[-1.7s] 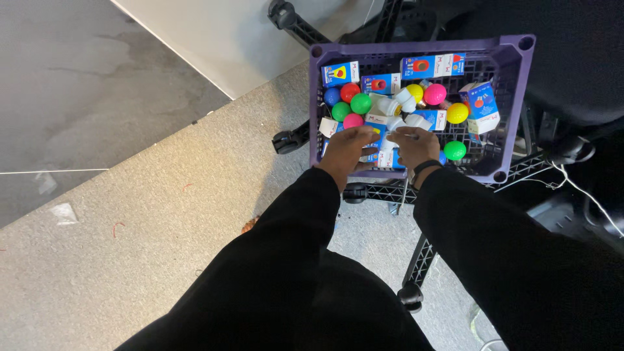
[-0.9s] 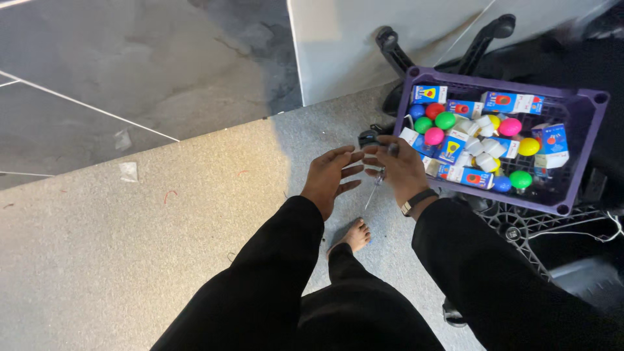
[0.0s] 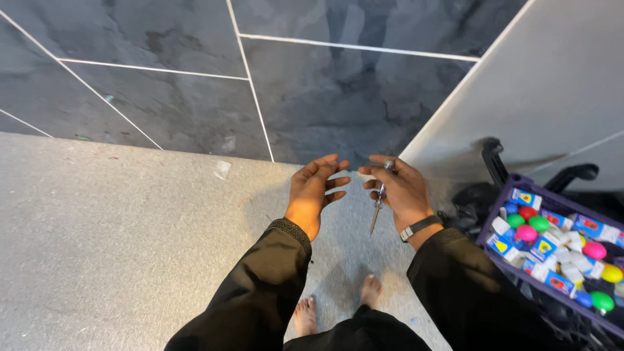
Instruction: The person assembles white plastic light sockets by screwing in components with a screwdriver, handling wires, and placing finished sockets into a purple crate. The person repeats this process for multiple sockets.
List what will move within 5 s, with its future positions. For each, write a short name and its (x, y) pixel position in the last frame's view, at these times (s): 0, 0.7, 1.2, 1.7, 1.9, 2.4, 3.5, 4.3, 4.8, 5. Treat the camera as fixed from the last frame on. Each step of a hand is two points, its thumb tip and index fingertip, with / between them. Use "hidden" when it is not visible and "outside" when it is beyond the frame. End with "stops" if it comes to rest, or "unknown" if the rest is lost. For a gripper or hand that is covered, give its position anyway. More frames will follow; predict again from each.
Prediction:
clear-handled tester screwdriver: (380, 196) (356, 91) (320, 21) outside outside outside hidden hidden hidden hidden
left hand: (331, 164)/(337, 157) (308, 51)/(318, 43) outside outside outside outside unknown
right hand: (376, 168)/(369, 159) (340, 59)/(333, 55) outside outside outside outside unknown

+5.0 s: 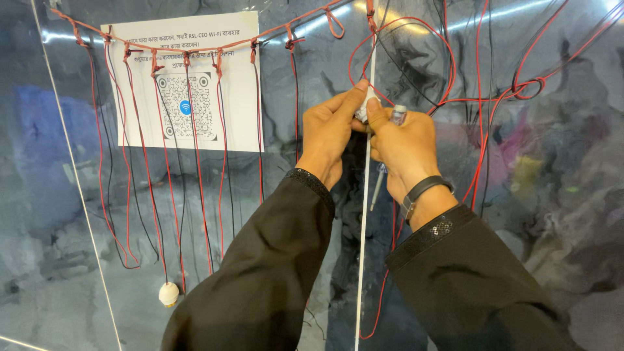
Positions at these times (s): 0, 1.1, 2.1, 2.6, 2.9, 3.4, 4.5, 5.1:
clear-handled tester screwdriver: (385, 161) (382, 171) (375, 173) (383, 170) (394, 141) (397, 127) (390, 128) (395, 113)
white cup-shaped socket shell: (367, 104) (368, 104) (364, 99) (355, 95) (363, 100) (375, 98) (374, 75) (371, 75)
white threaded socket base: hidden hidden (369, 116) (359, 123) (360, 122) hidden hidden hidden
left hand: (364, 88)/(374, 97) (357, 87)/(374, 99) (354, 84)/(373, 100) (335, 77)/(358, 91) (345, 79)/(369, 92) (364, 80)/(376, 104) (361, 61)/(382, 75) (356, 65)/(375, 76)
right hand: (370, 101)/(365, 121) (368, 113)/(371, 121) (361, 116)/(362, 115) (353, 131)/(360, 121) (357, 130)/(368, 120) (373, 108)/(383, 100) (368, 106)/(375, 97) (367, 101)/(379, 84)

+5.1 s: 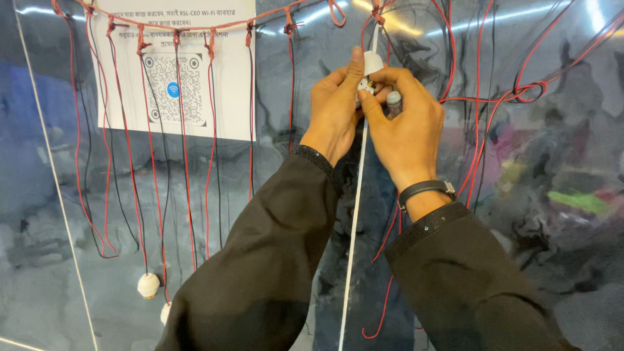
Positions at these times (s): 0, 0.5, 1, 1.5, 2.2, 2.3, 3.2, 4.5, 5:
clear-handled tester screwdriver: (393, 105) (397, 103) (411, 126) (419, 115) (428, 93) (427, 92) (425, 90) (424, 91) (420, 94)
white cup-shaped socket shell: (371, 63) (377, 58) (385, 69) stops
white threaded socket base: hidden (357, 108) (347, 105) (342, 104) (344, 109) stops
left hand: (355, 54)/(372, 68) (364, 72)/(373, 76) (371, 83)/(376, 78) (364, 84)/(368, 84) (365, 86)/(366, 86) stops
right hand: (364, 91)/(378, 74) (367, 95)/(384, 57) (390, 119)/(396, 82) (417, 105)/(433, 102) (426, 84)/(446, 87) (426, 82)/(446, 85) (426, 87)/(463, 56) (429, 95)/(472, 51) (434, 94)/(455, 64)

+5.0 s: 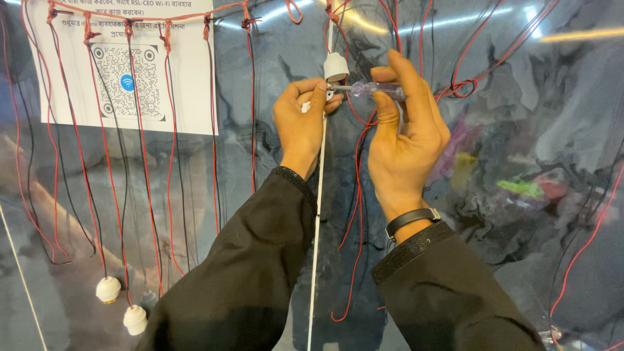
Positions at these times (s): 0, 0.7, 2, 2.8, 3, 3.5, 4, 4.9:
clear-handled tester screwdriver: (369, 89) (371, 141) (379, 139) (442, 337) outside outside outside hidden
white cup-shaped socket shell: (335, 67) (347, 68) (364, 86) (411, 265) (440, 342) outside outside hidden
white threaded socket base: (305, 107) (315, 108) (330, 152) (388, 308) outside outside outside outside
round white socket terminal insert: (330, 93) (340, 99) (341, 131) (397, 284) outside outside outside outside
left hand: (322, 83)/(324, 83) (333, 86)/(333, 89) (333, 125)/(339, 121) (390, 277)/(397, 269) (423, 347)/(431, 344) outside outside outside
right hand: (381, 88)/(396, 61) (342, 83)/(344, 79) (377, 77)/(373, 94) (424, 260)/(409, 262) (458, 338)/(440, 329) outside outside unknown

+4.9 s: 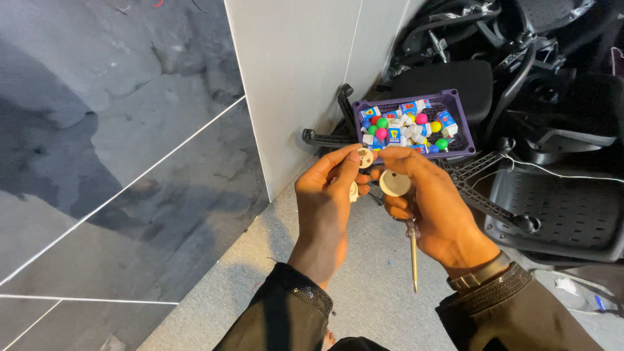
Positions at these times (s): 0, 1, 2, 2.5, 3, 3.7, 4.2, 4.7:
clear-handled tester screwdriver: (412, 231) (366, 247) (354, 229) (346, 230) (341, 188) (335, 144) (340, 151) (331, 155)
white cup-shaped socket shell: (395, 182) (340, 193) (333, 169) (307, 180) (292, 203) (295, 220) (299, 228) (298, 230)
white threaded socket base: (351, 192) (300, 177) (301, 166) (290, 159) (281, 177) (291, 193) (295, 199) (294, 202)
round white socket terminal insert: (364, 157) (314, 174) (306, 160) (293, 152) (283, 170) (294, 183) (298, 188) (296, 193)
left hand: (356, 155)/(364, 149) (282, 154)/(298, 124) (293, 147)/(295, 113) (274, 145)/(261, 122) (273, 162)/(262, 136) (286, 182)/(288, 149) (290, 188)/(288, 154) (289, 191)/(289, 158)
right hand: (398, 161)/(384, 163) (340, 170)/(325, 176) (337, 159)/(327, 153) (294, 189)/(316, 176) (346, 154)/(340, 129) (363, 113)/(363, 99) (368, 120)/(366, 108) (342, 133)/(344, 108)

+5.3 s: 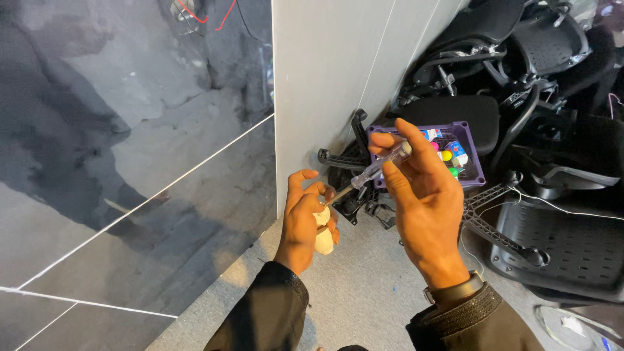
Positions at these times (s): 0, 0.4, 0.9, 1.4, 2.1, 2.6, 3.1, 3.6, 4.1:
clear-handled tester screwdriver: (371, 173) (368, 167) (381, 162) (370, 159) (343, 154) (326, 149) (318, 148) (327, 144) (320, 195)
white cup-shaped socket shell: (324, 241) (322, 236) (330, 230) (323, 230) (310, 229) (300, 223) (293, 224) (296, 224) (287, 193)
white threaded socket base: (321, 215) (319, 209) (328, 203) (320, 205) (305, 203) (294, 198) (287, 199) (290, 198) (272, 181)
left hand: (319, 203)/(317, 173) (315, 198)/(315, 167) (323, 192)/(322, 161) (316, 195)/(316, 161) (300, 193)/(298, 163) (289, 187)/(285, 157) (281, 190)/(276, 161) (283, 188)/(279, 158) (263, 174)/(254, 147)
right hand: (382, 166)/(398, 120) (383, 158)/(396, 117) (388, 151)/(411, 106) (382, 151)/(399, 104) (352, 146)/(364, 103) (339, 134)/(344, 93) (320, 134)/(329, 95) (333, 128)/(343, 96) (279, 200)/(302, 188)

